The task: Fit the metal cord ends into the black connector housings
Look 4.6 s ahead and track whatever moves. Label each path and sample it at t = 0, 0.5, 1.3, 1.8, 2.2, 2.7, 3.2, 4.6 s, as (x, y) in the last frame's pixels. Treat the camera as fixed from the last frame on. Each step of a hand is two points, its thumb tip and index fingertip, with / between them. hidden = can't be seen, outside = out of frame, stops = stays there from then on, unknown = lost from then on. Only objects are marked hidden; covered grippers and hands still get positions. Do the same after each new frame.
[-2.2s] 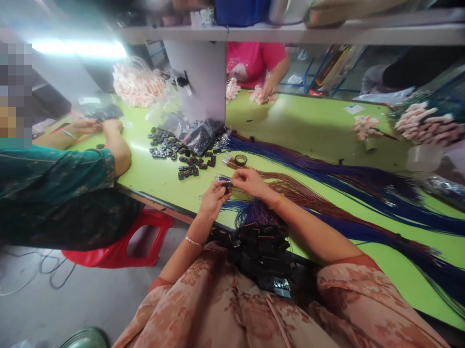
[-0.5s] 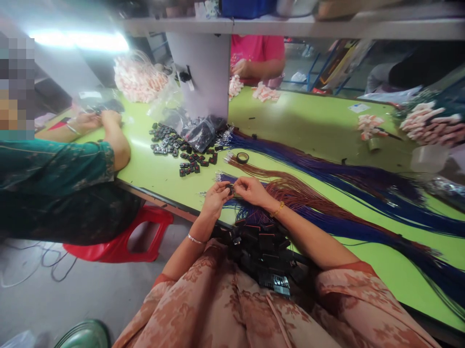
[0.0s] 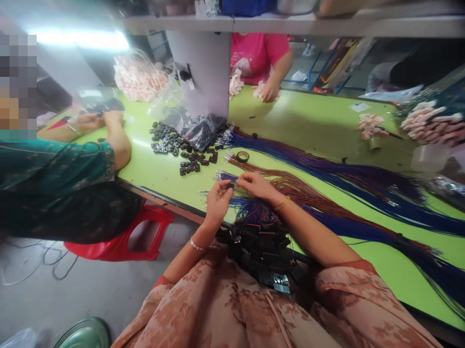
black connector housing: (183, 172) (183, 172) (181, 174) (196, 180) (212, 188) (215, 186) (210, 202) (215, 186)
left hand: (236, 190)/(233, 183) (304, 252)/(295, 239) (182, 178)/(181, 170) (195, 182)/(194, 177) (211, 186)/(210, 181) (213, 184)/(211, 181) (223, 200)/(223, 196) (212, 186)/(214, 177)
right hand: (238, 182)/(240, 187) (223, 193)/(223, 193) (224, 188)/(223, 188) (217, 181)/(217, 183) (222, 185)/(224, 188) (220, 184)/(224, 186) (226, 175)/(230, 178) (224, 186)/(227, 189)

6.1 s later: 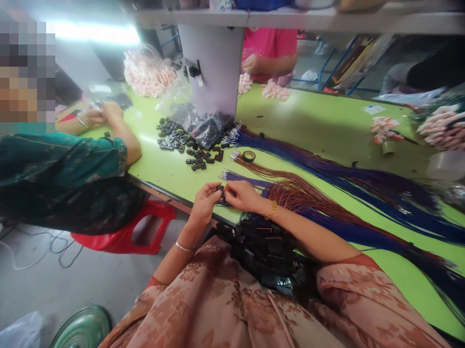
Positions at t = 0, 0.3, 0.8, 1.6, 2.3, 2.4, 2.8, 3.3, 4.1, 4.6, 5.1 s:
black connector housing: (222, 192) (218, 192) (219, 189) (222, 184) (225, 185) (224, 185) (228, 185) stops
left hand: (224, 192)/(220, 186) (221, 193)/(219, 186) (221, 190)/(219, 184) (223, 185)/(220, 179) (225, 186)/(223, 179) (225, 186)/(223, 179) (232, 188)/(228, 180) stops
right hand: (227, 195)/(227, 198) (236, 180)/(236, 183) (242, 179)/(244, 178) (229, 177)/(230, 180) (232, 186)/(239, 191) (232, 185)/(238, 191) (234, 187)/(237, 192) (249, 168)/(250, 169) (234, 159)/(233, 161) (237, 182)/(241, 186) (235, 184)/(239, 188)

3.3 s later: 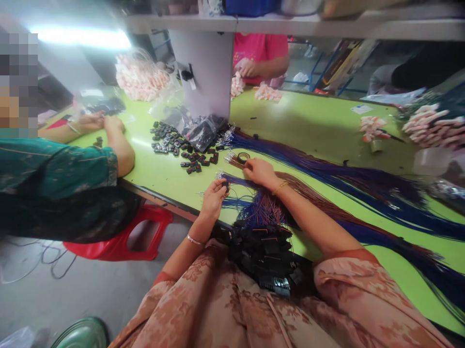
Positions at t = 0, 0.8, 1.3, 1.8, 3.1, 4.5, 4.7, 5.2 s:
left hand: (228, 187)/(225, 181) (227, 188)/(225, 182) (225, 187)/(222, 181) (227, 188)/(223, 182) (226, 186)/(230, 183) (212, 187)/(212, 181) (215, 188)/(213, 183) (218, 190)/(214, 189)
right hand: (244, 169)/(245, 171) (229, 162)/(228, 163) (232, 184)/(236, 189) (231, 186)/(235, 190) (221, 196)/(221, 196) (222, 189)/(225, 192) (222, 190)/(225, 193) (221, 195)/(222, 197)

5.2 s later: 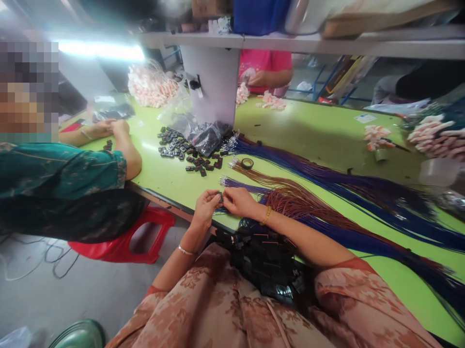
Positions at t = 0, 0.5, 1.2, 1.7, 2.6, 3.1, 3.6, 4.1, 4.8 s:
black connector housing: (220, 198) (221, 195) (224, 191) (226, 191) (229, 190) (230, 190) (229, 190) (230, 191) (233, 193)
left hand: (222, 194)/(218, 193) (223, 193)/(221, 190) (224, 189)/(223, 185) (226, 190)/(224, 186) (232, 189)/(228, 187) (232, 190)/(229, 187) (230, 190)/(227, 187) (230, 190)/(228, 187) (235, 192)/(232, 189)
right hand: (224, 199)/(226, 202) (243, 182)/(242, 184) (231, 186)/(233, 189) (232, 192)/(236, 195) (249, 172)/(250, 175) (248, 171)/(248, 171) (237, 183)/(238, 186) (235, 190)/(239, 193) (238, 190)/(240, 194)

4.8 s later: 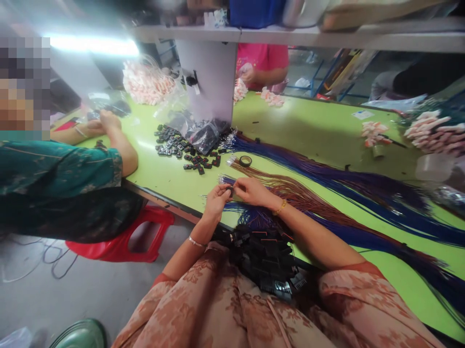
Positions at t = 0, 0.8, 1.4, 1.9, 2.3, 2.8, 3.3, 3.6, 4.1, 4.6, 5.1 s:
black connector housing: hidden hidden (195, 171) (204, 187) (213, 190) (216, 195) (217, 196) (211, 190) (218, 187) stops
left hand: (232, 191)/(229, 187) (226, 184)/(226, 180) (199, 176)/(200, 168) (204, 186)/(205, 180) (212, 189)/(213, 183) (217, 191)/(215, 188) (219, 191)/(216, 189) (214, 189)/(212, 186) (219, 187)/(218, 183) stops
right hand: (236, 188)/(238, 192) (217, 198)/(218, 198) (221, 196)/(220, 196) (218, 191)/(219, 192) (220, 192)/(225, 195) (220, 195)/(222, 197) (222, 195)/(223, 198) (235, 181)/(235, 181) (235, 176)/(235, 177) (226, 186)/(231, 190) (226, 187)/(232, 193)

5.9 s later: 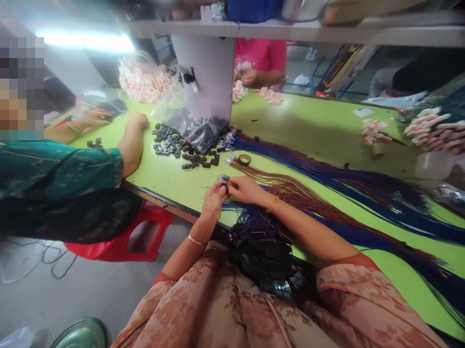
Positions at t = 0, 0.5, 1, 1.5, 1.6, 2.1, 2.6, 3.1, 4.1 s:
black connector housing: hidden hidden hidden hidden hidden hidden (186, 166) (186, 166) (187, 176)
left hand: (228, 185)/(225, 184) (226, 186)/(225, 184) (224, 187)/(224, 183) (224, 186)/(224, 184) (224, 186)/(224, 184) (228, 187)/(226, 184) (230, 188)/(228, 185) (314, 274)/(305, 250) (190, 178)/(189, 172)
right hand: (229, 184)/(231, 188) (235, 168)/(236, 165) (228, 179)/(228, 180) (231, 189)/(233, 189) (230, 188)/(233, 189) (231, 189)/(233, 189) (232, 187)/(234, 190) (223, 189)/(222, 189) (221, 175)/(222, 176)

